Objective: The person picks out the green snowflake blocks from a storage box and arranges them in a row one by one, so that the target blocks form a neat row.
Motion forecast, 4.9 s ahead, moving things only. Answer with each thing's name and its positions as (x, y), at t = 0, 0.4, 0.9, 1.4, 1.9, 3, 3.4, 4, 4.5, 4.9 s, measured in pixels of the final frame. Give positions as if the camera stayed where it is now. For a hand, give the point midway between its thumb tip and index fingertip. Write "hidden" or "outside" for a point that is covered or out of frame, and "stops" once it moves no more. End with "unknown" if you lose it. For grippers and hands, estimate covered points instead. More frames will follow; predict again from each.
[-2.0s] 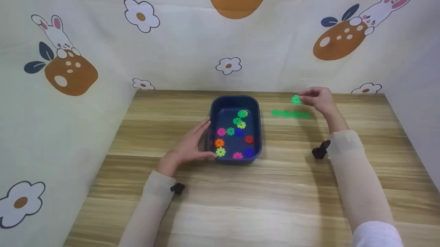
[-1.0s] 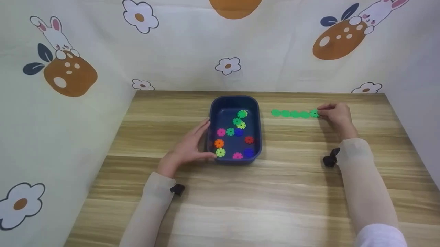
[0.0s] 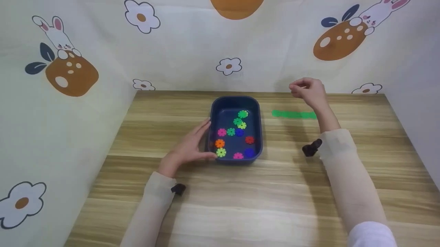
green snowflake block: (231, 132) (231, 132) (231, 132) (231, 132) (231, 132) (228, 128) (226, 129) (220, 120) (221, 107) (238, 97)
right hand: (288, 88) (251, 79) (223, 82) (218, 119) (226, 132) (223, 131) (221, 130) (216, 119) (218, 105) (236, 94)

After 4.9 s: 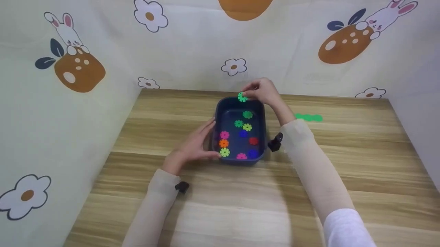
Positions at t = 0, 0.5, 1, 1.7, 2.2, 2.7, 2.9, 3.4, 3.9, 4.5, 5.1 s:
green snowflake block: (243, 97) (277, 92) (314, 99) (329, 116) stops
right hand: (240, 95) (276, 89) (313, 96) (329, 115) (328, 117) (330, 114) (330, 112) (314, 105) (287, 101) (254, 105) (234, 112)

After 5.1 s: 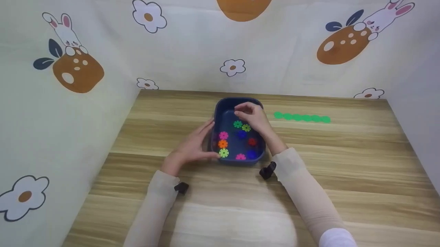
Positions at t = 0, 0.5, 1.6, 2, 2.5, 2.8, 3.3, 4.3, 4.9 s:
green snowflake block: (238, 124) (237, 124) (230, 133) (228, 131) (228, 127) (230, 123) (240, 115) (295, 101) (329, 110)
right hand: (233, 112) (231, 122) (229, 133) (228, 130) (228, 125) (230, 121) (241, 113) (296, 100) (329, 111)

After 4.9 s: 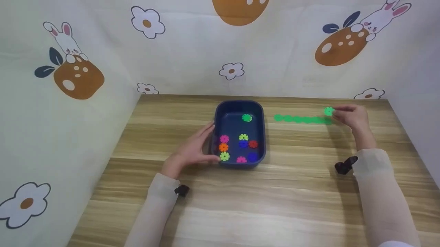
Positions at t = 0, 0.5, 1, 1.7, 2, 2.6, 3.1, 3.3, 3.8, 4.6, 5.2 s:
green snowflake block: (329, 111) (337, 119) stops
green snowflake block: (247, 118) (247, 118) (247, 118) (247, 118) (247, 118) (247, 118) (247, 118) (243, 123) (232, 136) (230, 133) (232, 122)
right hand: (329, 112) (336, 120) (336, 122) (323, 106) (303, 102) (252, 105) (236, 114) (233, 123) (230, 137) (228, 132) (232, 120)

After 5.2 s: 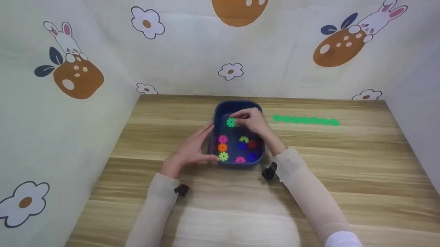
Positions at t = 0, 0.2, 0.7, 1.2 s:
green snowflake block: (231, 122) (245, 111) (306, 100) hidden
right hand: (231, 120) (246, 109) (305, 100) unknown

